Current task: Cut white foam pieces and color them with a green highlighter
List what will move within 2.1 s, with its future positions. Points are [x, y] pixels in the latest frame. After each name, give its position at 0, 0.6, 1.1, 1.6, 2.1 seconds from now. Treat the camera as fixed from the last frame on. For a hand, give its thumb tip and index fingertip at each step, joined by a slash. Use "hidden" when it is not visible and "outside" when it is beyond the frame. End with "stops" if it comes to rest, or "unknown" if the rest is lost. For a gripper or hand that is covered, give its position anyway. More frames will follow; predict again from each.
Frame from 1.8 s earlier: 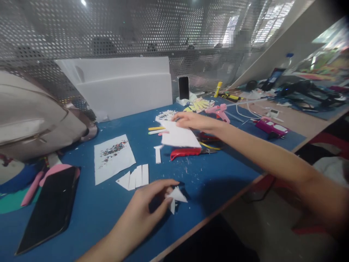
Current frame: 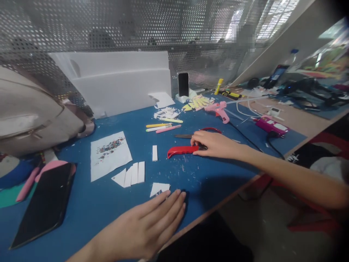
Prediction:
red utility knife: [184, 151] [177, 154] [193, 145] [204, 155] [203, 156]
left hand: [170, 230]/[186, 211] [168, 238]/[185, 216] [171, 227]/[173, 202] [158, 213]/[160, 201] [154, 208]/[162, 193]
right hand: [195, 153]/[194, 148] [188, 157]/[193, 155] [174, 160]/[176, 153] [184, 164]/[180, 167] [182, 164]/[178, 165]

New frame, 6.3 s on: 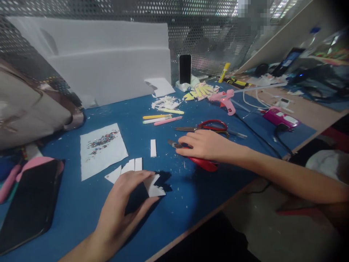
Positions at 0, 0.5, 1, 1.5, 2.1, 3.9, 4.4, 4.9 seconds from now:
small notched white foam piece: [154, 186] [148, 187] [149, 189] [148, 189] [144, 194] hidden hidden [173, 255]
red utility knife: [200, 161] [185, 153] stops
left hand: [153, 194]/[148, 174] [147, 194]/[139, 176] [147, 196]/[138, 176] [145, 198]/[134, 177] [143, 203]/[129, 182] unknown
right hand: [187, 149]/[179, 153] [153, 196]/[158, 188] [149, 196]/[152, 186] [169, 183]/[169, 187] [170, 192]/[174, 193] [156, 178]/[159, 179] [158, 145]/[159, 146] [169, 92]/[170, 88]

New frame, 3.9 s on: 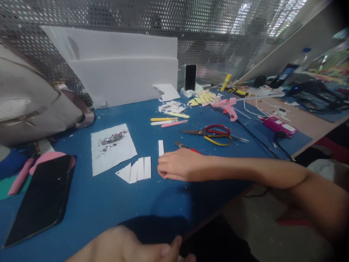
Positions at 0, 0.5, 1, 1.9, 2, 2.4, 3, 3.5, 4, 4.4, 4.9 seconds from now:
small notched white foam piece: hidden hidden [186, 245] [161, 180] [159, 176] [162, 170] [163, 176] [161, 177] [159, 171] [157, 168] [155, 167]
right hand: [165, 176]/[168, 177] [167, 145]/[168, 146] [176, 97]/[177, 93] [164, 173]/[167, 178] [164, 171]/[168, 175] [167, 178]/[173, 178] [170, 172]/[167, 173] [165, 172]/[163, 175] [166, 161]/[166, 162] [169, 162]/[167, 163] [168, 163]/[166, 163]

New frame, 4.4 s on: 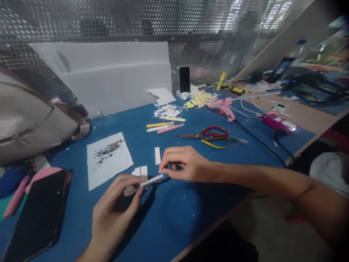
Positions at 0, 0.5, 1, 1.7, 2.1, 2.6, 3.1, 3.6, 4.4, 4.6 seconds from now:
small notched white foam piece: [152, 180] [150, 179] [149, 185] [157, 196] [155, 209] [145, 210] [150, 206] [155, 202] [157, 202] [157, 207]
left hand: [141, 191]/[144, 185] [141, 186]/[141, 181] [140, 189]/[142, 187] [142, 196]/[148, 199] [146, 197]/[153, 202] [148, 197]/[153, 198] [148, 196]/[151, 196] [147, 197]/[151, 197] [148, 198]/[152, 198] [147, 200]/[152, 200]
right hand: [164, 173]/[162, 174] [163, 174]/[161, 174] [161, 174]/[161, 174] [158, 182]/[156, 181] [160, 188]/[156, 188] [161, 194]/[159, 193] [163, 190]/[163, 190] [161, 185]/[162, 186] [162, 191]/[164, 194] [162, 192]/[163, 190]

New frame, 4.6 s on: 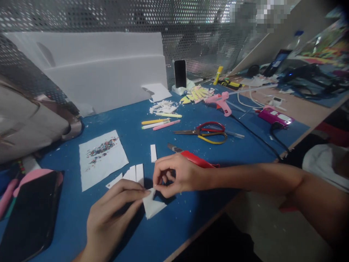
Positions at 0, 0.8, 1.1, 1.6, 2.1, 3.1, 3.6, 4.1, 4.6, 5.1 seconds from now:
small notched white foam piece: [152, 205] [150, 197] [149, 196] [148, 195] [148, 194] [142, 178] stops
left hand: [141, 199]/[147, 199] [138, 198]/[136, 201] [138, 199]/[136, 202] [139, 197]/[138, 201] [139, 196]/[137, 198] [135, 186]/[129, 176] [135, 186]/[131, 181] stops

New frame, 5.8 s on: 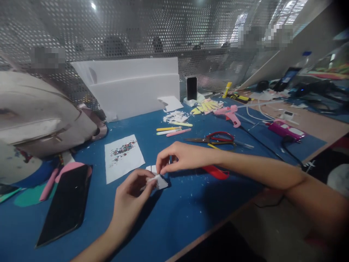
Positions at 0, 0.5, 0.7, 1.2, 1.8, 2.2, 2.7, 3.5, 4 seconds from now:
right hand: [162, 174]/[159, 175] [163, 179]/[162, 181] [161, 181]/[161, 181] [159, 175]/[159, 173] [158, 173]/[157, 173] [161, 178]/[161, 178] [163, 179]/[162, 179] [162, 178]/[161, 179] [177, 169]/[177, 171]

